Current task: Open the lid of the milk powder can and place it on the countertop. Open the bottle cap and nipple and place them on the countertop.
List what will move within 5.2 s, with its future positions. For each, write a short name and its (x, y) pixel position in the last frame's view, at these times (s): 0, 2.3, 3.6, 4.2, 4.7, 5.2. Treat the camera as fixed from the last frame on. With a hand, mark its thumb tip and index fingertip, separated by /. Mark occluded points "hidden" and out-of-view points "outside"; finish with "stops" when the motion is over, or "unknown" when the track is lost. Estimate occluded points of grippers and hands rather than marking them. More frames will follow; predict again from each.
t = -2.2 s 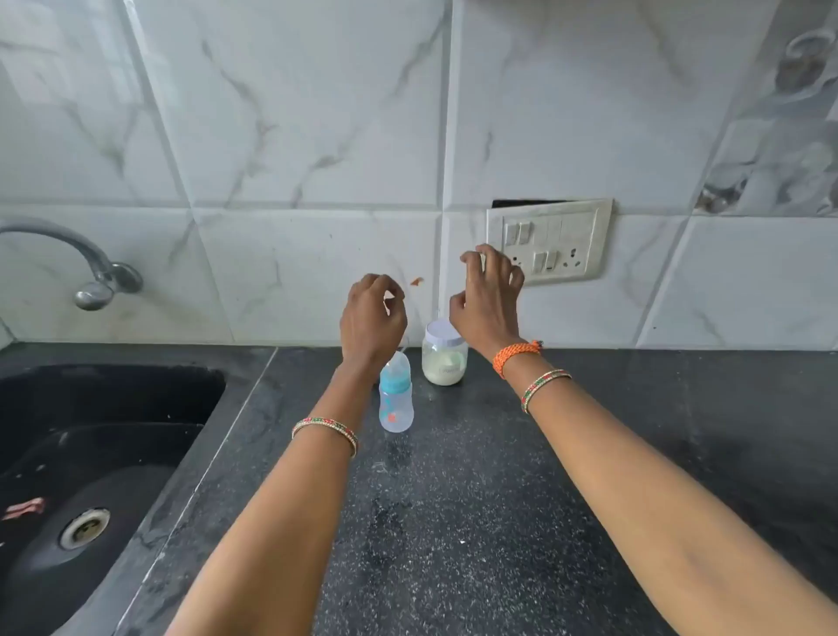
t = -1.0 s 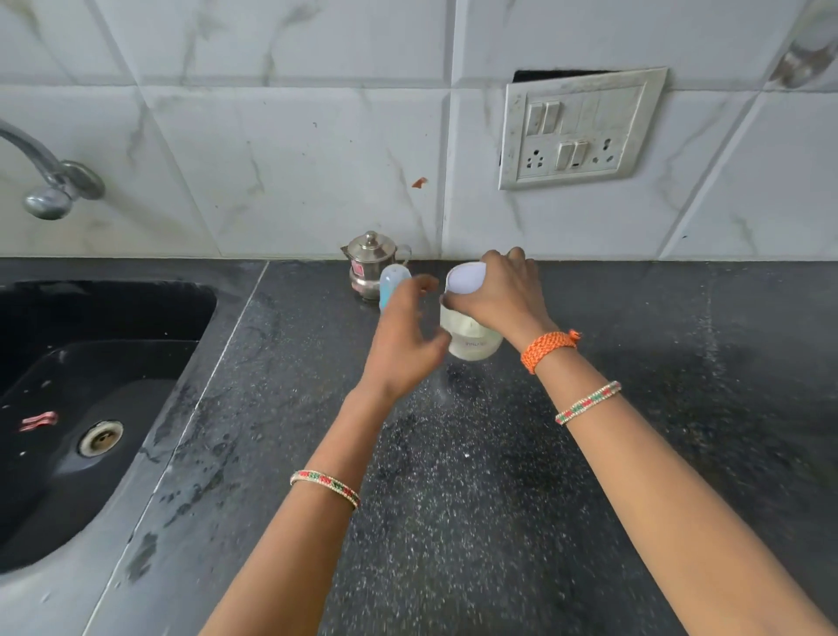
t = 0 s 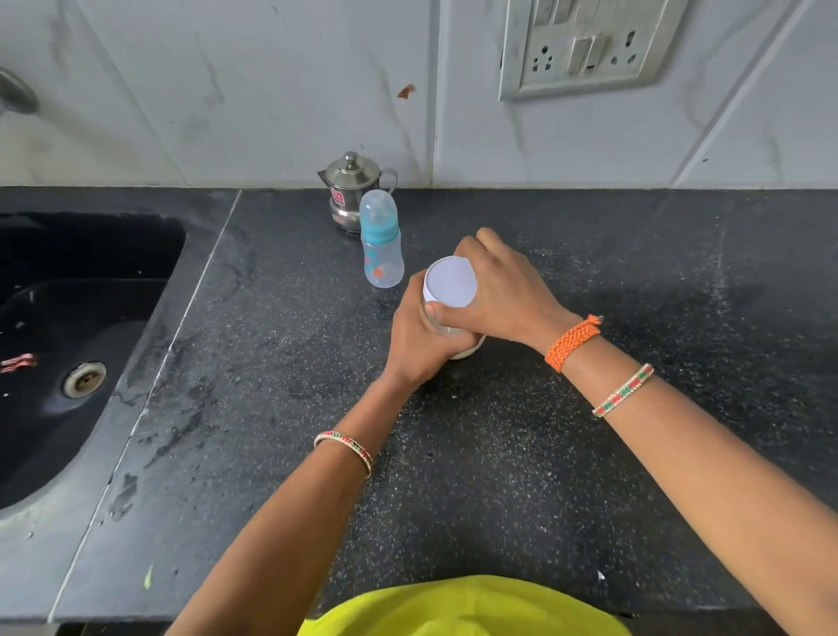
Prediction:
clear milk powder jar: (456, 333) (465, 337) (474, 328) (479, 285) stops
round lavender jar lid: (450, 282) (451, 295) (461, 287) (501, 290) (485, 381) (469, 389)
left hand: (477, 334)/(445, 275) (483, 351)/(446, 292) (491, 342)/(451, 279) (476, 344)/(426, 272) (398, 370)/(408, 341) (363, 357)/(371, 331)
right hand: (425, 308)/(458, 257) (421, 313)/(456, 275) (461, 320)/(438, 259) (473, 305)/(501, 239) (466, 392)/(502, 377) (430, 312)/(441, 308)

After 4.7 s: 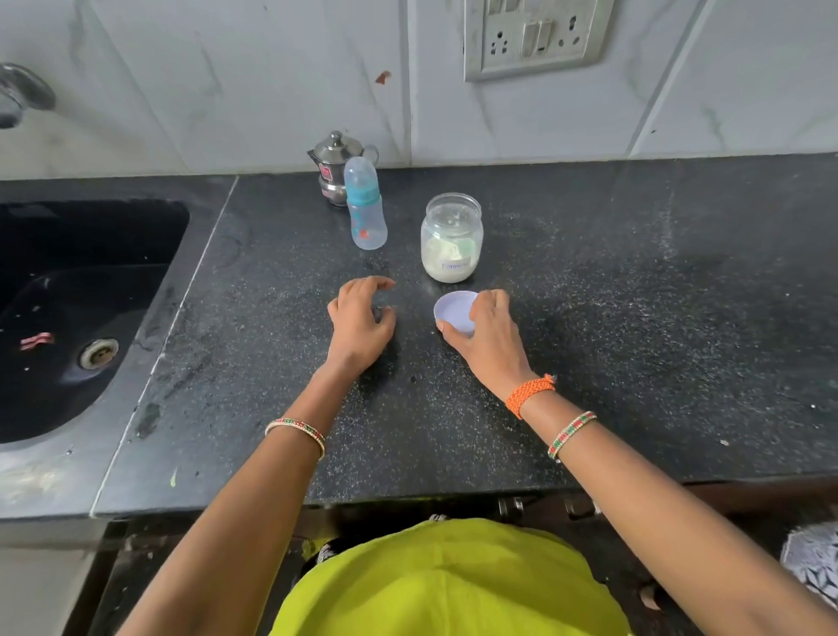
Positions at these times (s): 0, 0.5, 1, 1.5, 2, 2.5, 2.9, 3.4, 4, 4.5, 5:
translucent baby bottle: (368, 227) (368, 227) (359, 224) (323, 293) (296, 307) (303, 295) (305, 282) (297, 306) (293, 294) (292, 284) (291, 285)
clear dome bottle cap: (360, 173) (360, 173) (344, 166) (332, 224) (324, 224) (360, 259) hidden hidden hidden (367, 256) (367, 256)
nipple with teal ring: (363, 194) (363, 194) (350, 188) (323, 252) (299, 260) (289, 257) (301, 240) (296, 220) (292, 225) (285, 215) (370, 293)
left hand: (383, 308)/(390, 284) (350, 292)/(357, 272) (305, 265)/(306, 240) (343, 265)/(334, 250) (325, 279)/(316, 267) (323, 270)/(299, 257) (328, 273)/(308, 265) (322, 296)/(340, 289) (314, 261)/(349, 265) (307, 261)/(332, 261) (329, 280)/(298, 267)
right hand: (441, 323)/(473, 312) (405, 246)/(414, 243) (330, 186)/(351, 152) (306, 216)/(343, 233) (323, 251)/(308, 206) (357, 279)/(351, 248) (262, 243)/(305, 246) (255, 235)/(300, 248) (267, 230)/(257, 193) (300, 230)/(283, 205) (364, 312)/(376, 283)

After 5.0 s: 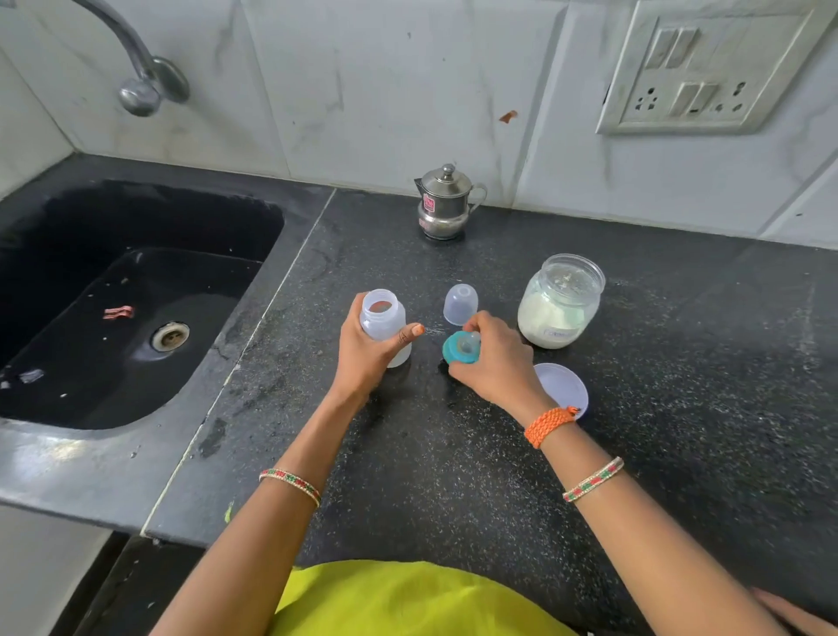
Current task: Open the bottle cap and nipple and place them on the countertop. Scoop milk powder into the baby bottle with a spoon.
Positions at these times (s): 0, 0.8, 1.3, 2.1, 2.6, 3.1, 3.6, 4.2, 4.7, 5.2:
mint green measuring spoon: hidden hidden hidden hidden (573, 276) (579, 272) (586, 235) (414, 278) (406, 283) (397, 302)
left hand: (425, 328)/(394, 307) (504, 254)/(504, 211) (557, 309)/(542, 241) (553, 306)/(542, 261) (553, 307)/(540, 264) (552, 308)/(538, 268) (514, 250)/(522, 219) (335, 320)/(348, 280) (401, 348)/(372, 301) (419, 337)/(396, 297)
right hand: (450, 366)/(468, 335) (578, 272)/(563, 269) (553, 276)/(559, 273) (555, 279)/(562, 281) (593, 248)/(600, 274) (625, 237)/(618, 267) (645, 201)/(644, 241) (450, 237)/(456, 271) (433, 239)/(433, 254) (411, 288)/(414, 292)

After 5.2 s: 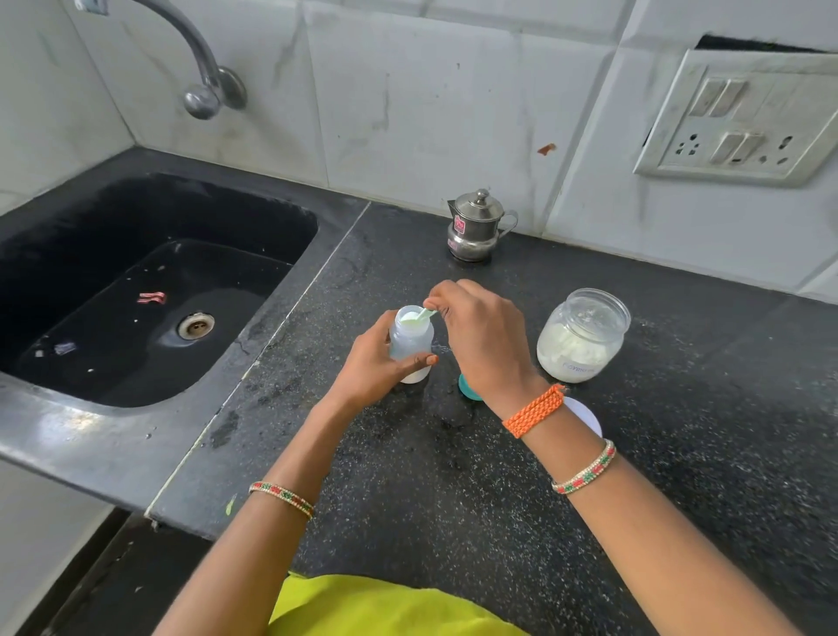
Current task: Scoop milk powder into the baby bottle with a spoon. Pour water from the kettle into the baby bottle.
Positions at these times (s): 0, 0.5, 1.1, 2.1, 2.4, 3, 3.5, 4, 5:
mint green measuring spoon: (419, 317) (413, 322) (413, 322) (528, 280) (628, 287) (587, 316) (579, 325) (579, 325) hidden
left hand: (436, 355)/(418, 313) (436, 360)/(416, 326) (435, 361)/(416, 329) (425, 360)/(371, 293) (522, 312)/(534, 287) (558, 318)/(574, 296) (548, 263)/(569, 242) (449, 183)/(466, 169) (422, 201)/(439, 186)
right hand: (435, 305)/(437, 309) (446, 329)/(425, 324) (448, 328)/(427, 322) (561, 267)/(589, 266) (675, 265)/(697, 269) (592, 304)/(604, 308) (611, 293)/(611, 291) (503, 217)/(509, 204) (523, 206)/(538, 207)

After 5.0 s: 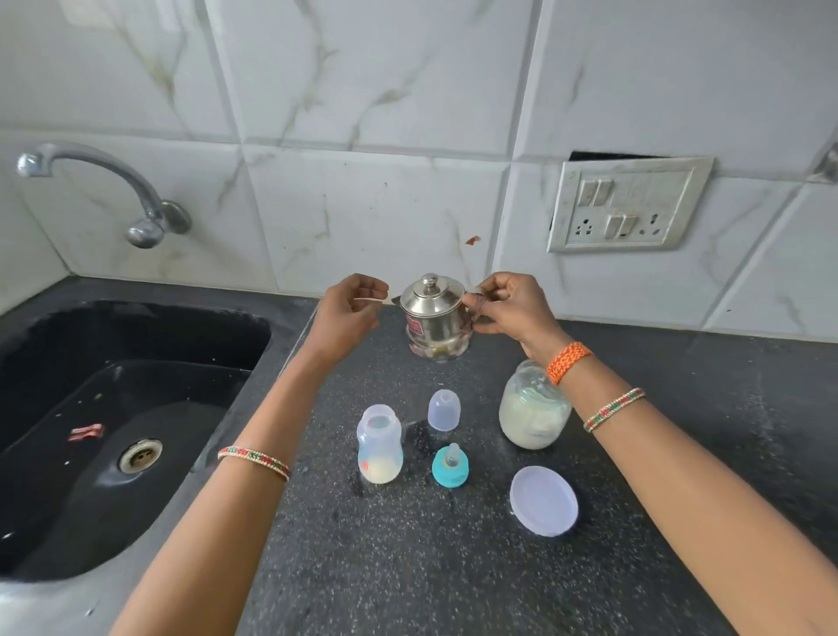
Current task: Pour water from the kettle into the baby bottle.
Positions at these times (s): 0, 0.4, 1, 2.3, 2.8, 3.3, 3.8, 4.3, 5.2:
small steel kettle: (436, 317) (445, 374) (451, 387) (454, 371) (461, 365) (465, 353) (468, 349) (467, 349) (462, 360)
left hand: (371, 306)/(385, 291) (369, 400)/(368, 380) (407, 449)/(393, 406) (394, 469)/(383, 427) (395, 470)/(384, 428) (398, 477)/(385, 430) (397, 477)/(384, 430) (397, 476)/(385, 429) (391, 482)/(375, 419)
right hand: (462, 299)/(475, 299) (474, 347)/(480, 340) (463, 354)/(463, 347) (450, 330)/(451, 320) (459, 322)/(461, 311) (462, 309)/(465, 298) (464, 303)/(468, 292) (463, 307)/(468, 294) (457, 318)/(462, 307)

